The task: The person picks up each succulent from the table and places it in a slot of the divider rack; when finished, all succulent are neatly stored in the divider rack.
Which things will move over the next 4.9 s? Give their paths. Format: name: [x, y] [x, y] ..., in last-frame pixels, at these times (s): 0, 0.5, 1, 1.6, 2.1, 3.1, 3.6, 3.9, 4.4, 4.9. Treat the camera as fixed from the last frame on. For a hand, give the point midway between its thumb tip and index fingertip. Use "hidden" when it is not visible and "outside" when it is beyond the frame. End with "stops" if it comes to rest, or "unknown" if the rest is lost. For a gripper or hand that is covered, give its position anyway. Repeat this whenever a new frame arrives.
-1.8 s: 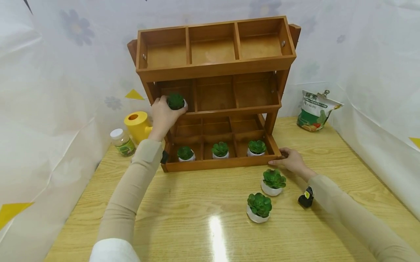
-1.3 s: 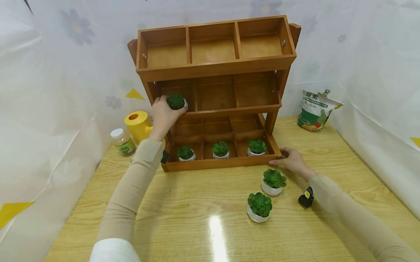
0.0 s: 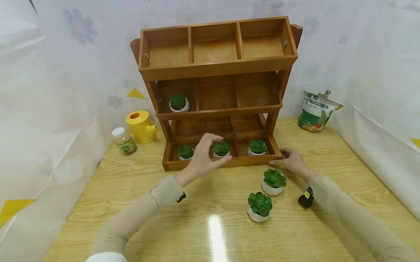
green succulent in white pot: [259, 207] [259, 207] [261, 207] [260, 207] [259, 206] [250, 180] [239, 153] [233, 139] [228, 115] [219, 101]
left hand: [229, 148] [258, 194] [266, 209] [265, 209] [263, 208] [254, 183] [244, 155] [239, 140] [233, 114] [225, 100]

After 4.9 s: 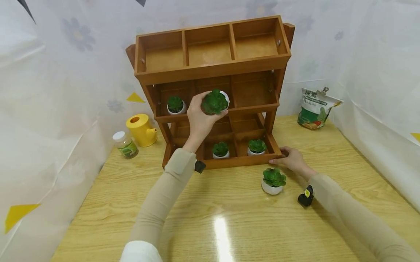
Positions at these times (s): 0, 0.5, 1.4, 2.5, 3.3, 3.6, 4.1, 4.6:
left hand: [221, 101] [217, 98] [219, 100] [219, 101] [231, 108] [260, 140] [278, 175] [279, 179]

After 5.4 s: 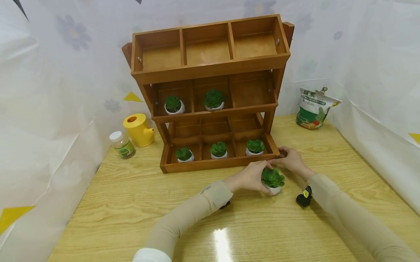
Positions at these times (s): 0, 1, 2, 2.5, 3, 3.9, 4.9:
green succulent in white pot: [272, 180] [273, 180] [269, 165] [265, 142] [261, 116] [260, 93] [257, 92]
left hand: [275, 181] [276, 181] [274, 167] [268, 143] [265, 116] [263, 92] [257, 91]

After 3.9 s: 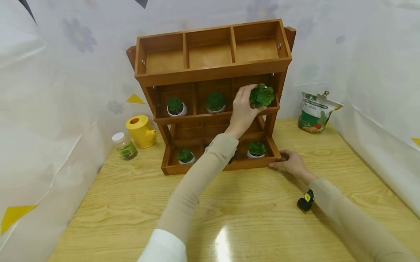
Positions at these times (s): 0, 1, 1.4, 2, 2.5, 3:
left hand: [265, 95] [259, 94] [259, 94] [258, 96] [256, 99] [255, 128]

